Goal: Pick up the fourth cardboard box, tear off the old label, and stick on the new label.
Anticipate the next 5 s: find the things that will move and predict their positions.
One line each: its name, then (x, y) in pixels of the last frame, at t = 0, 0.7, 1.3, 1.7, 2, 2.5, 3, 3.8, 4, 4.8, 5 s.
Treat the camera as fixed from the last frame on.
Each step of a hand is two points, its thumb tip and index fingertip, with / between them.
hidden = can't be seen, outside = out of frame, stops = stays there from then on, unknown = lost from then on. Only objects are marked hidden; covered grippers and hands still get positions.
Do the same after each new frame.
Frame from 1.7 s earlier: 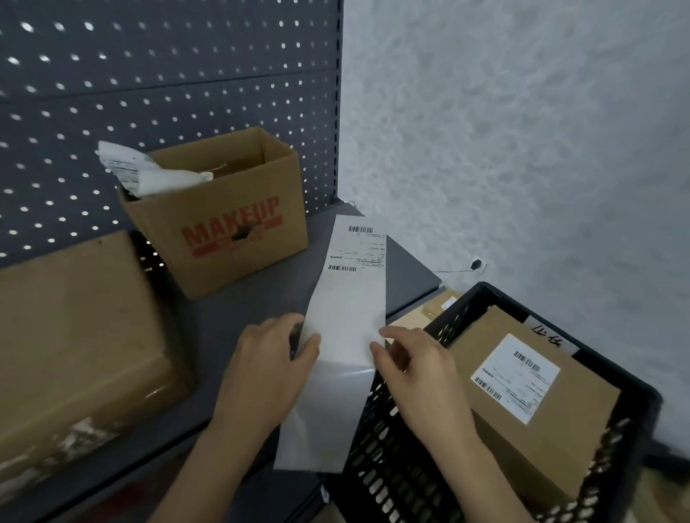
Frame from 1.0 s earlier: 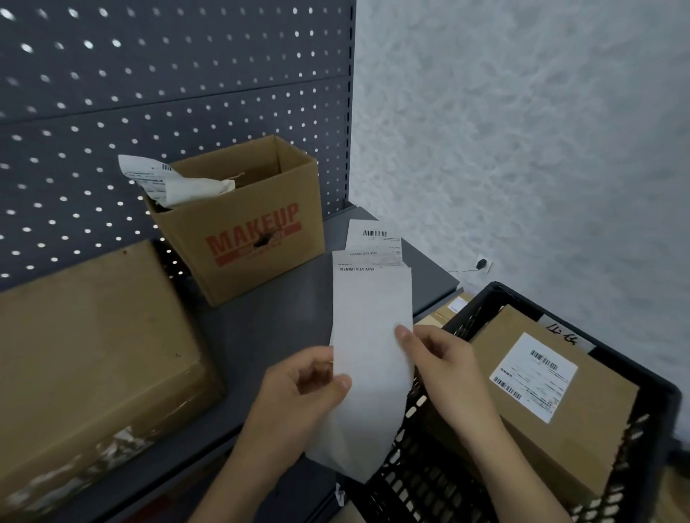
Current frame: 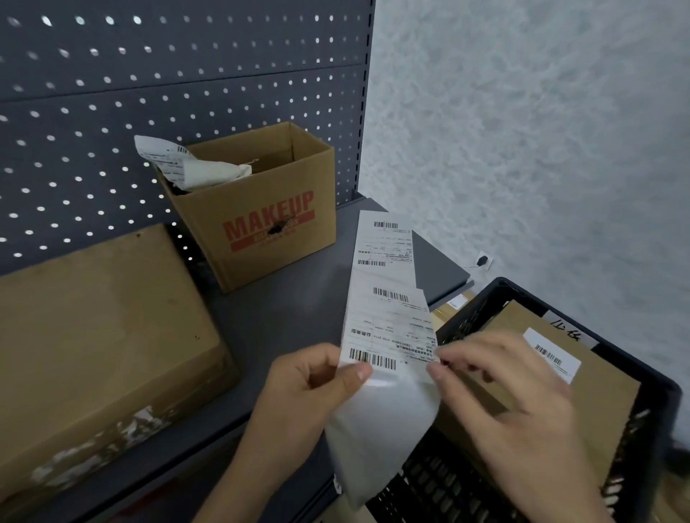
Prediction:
white barcode shipping label: (388, 329) (399, 327) (398, 331) (380, 327) (370, 342) (359, 353) (369, 379) (376, 347) (374, 340) (398, 332) (397, 328)
long strip of labels on backing paper: (386, 372) (379, 394) (370, 404) (366, 397) (361, 399) (349, 413) (343, 422) (336, 393) (337, 384) (347, 377) (349, 379)
left hand: (364, 369)/(370, 376) (380, 365)/(373, 371) (372, 382)/(387, 382) (350, 378)/(360, 367) (344, 383)/(350, 382) (318, 390)/(335, 384) (328, 390)/(343, 387) (302, 382)/(311, 395) (299, 383)/(305, 396) (302, 381)/(295, 398) (309, 356)/(313, 328)
right hand: (433, 366)/(431, 362) (382, 364)/(378, 366) (373, 372)/(368, 364) (355, 366)/(350, 362) (348, 372)/(345, 345) (328, 385)/(326, 367) (326, 391)/(330, 394) (367, 338)/(365, 362) (383, 330)/(378, 352) (417, 274)/(413, 295) (409, 272)/(406, 294)

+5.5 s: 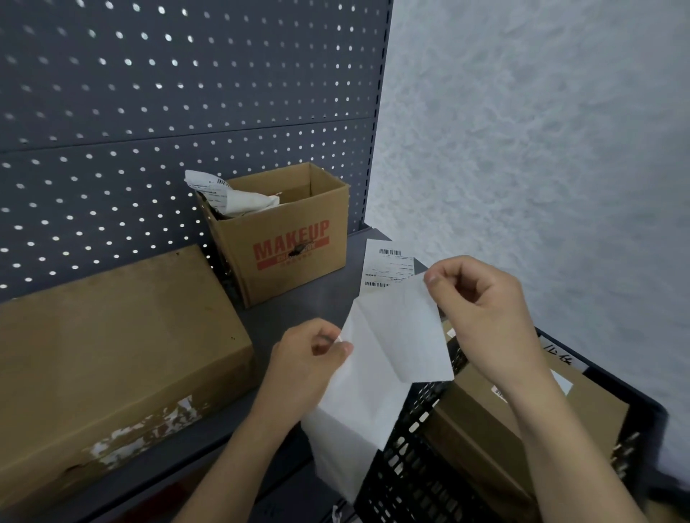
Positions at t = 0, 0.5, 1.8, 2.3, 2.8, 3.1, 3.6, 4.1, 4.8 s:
white barcode shipping label: (410, 327) (430, 308) (294, 311) outside outside (12, 325) (60, 305) (82, 318) (75, 287)
long strip of labels on backing paper: (361, 377) (357, 369) (373, 298) stops
left hand: (347, 343)/(348, 347) (339, 344)/(338, 351) (275, 353)/(291, 377) unknown
right hand: (426, 272)/(422, 289) (458, 246)/(451, 261) (344, 272)/(343, 284) (155, 336)/(148, 344) (28, 370)/(13, 392) (101, 322)/(88, 323) (100, 315)/(95, 294) (104, 273)/(98, 288) (113, 254)/(110, 272)

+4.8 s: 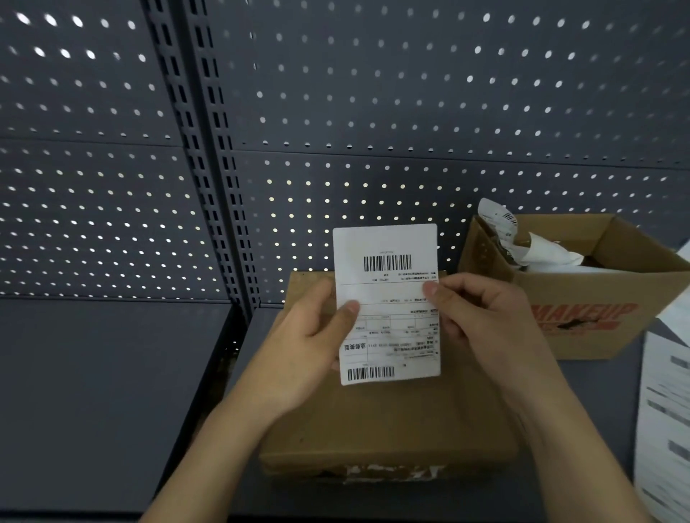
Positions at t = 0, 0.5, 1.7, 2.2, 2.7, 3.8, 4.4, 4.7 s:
white barcode shipping label: (387, 305) (385, 324) (380, 336) (381, 347) (380, 347) (377, 332) stops
left hand: (355, 300)/(372, 292) (348, 318)/(349, 327) (354, 342)/(336, 342) (364, 334)/(339, 305) (382, 362)/(342, 335) (370, 301)/(331, 282) (341, 270)/(324, 273) (353, 296)/(350, 275)
right hand: (428, 283)/(421, 302) (416, 305)/(409, 312) (399, 334)/(404, 334) (404, 327)/(426, 267) (394, 347)/(419, 301) (376, 308)/(406, 269) (401, 269)/(419, 270) (387, 298)/(387, 269)

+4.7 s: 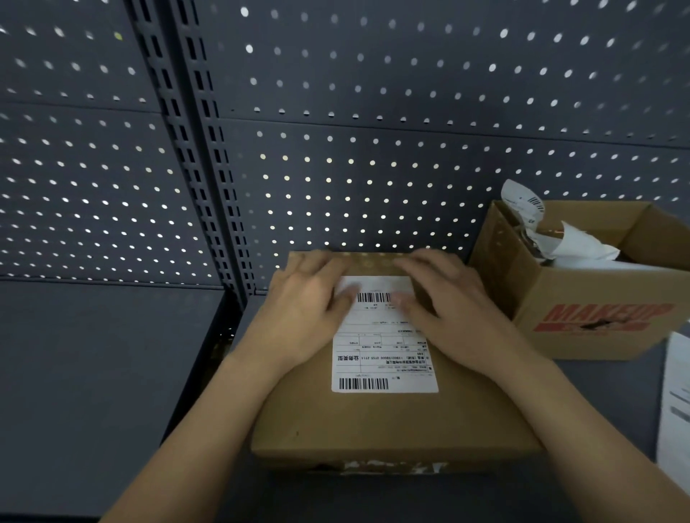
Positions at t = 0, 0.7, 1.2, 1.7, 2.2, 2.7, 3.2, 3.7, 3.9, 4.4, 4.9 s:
flat brown cardboard box: (390, 361) (390, 361) (390, 361) (390, 361) (390, 361) (390, 361) (390, 361) (390, 361) (390, 361) (392, 378) (366, 414)
white barcode shipping label: (382, 333) (382, 333) (382, 333) (382, 333) (382, 333) (382, 333) (382, 333) (382, 333) (382, 333) (382, 339) (365, 371)
left hand: (356, 289)/(352, 264) (357, 306)/(356, 268) (359, 322)/(363, 276) (361, 315)/(353, 271) (375, 328)/(359, 279) (376, 326)/(349, 276) (381, 329)/(358, 272) (382, 332)/(352, 276) (336, 329)/(312, 283) (318, 364)/(292, 340) (289, 386)/(269, 353)
right hand: (393, 293)/(394, 259) (374, 320)/(403, 261) (372, 334)/(378, 278) (380, 318)/(409, 271) (387, 343)/(392, 293) (384, 337)/(387, 290) (380, 336)/(376, 286) (381, 319)/(388, 279) (428, 339)/(435, 284) (465, 359)/(463, 352) (461, 410)/(465, 392)

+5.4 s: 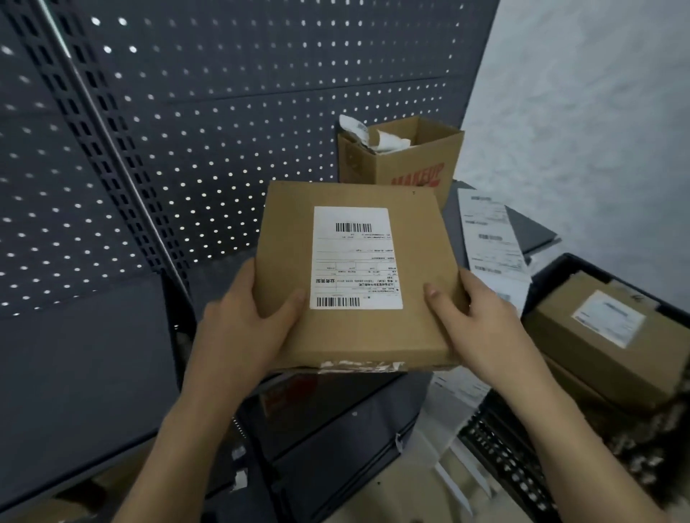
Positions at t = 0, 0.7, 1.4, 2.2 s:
flat brown cardboard box: (356, 275) (660, 321) (655, 304) (646, 297)
white barcode shipping label: (355, 258) (666, 308) (658, 292) (648, 285)
left hand: (301, 285)/(275, 254) (603, 305)/(564, 258) (612, 278)/(592, 260) (609, 270)/(587, 249)
right hand: (428, 282)/(436, 281) outside outside outside

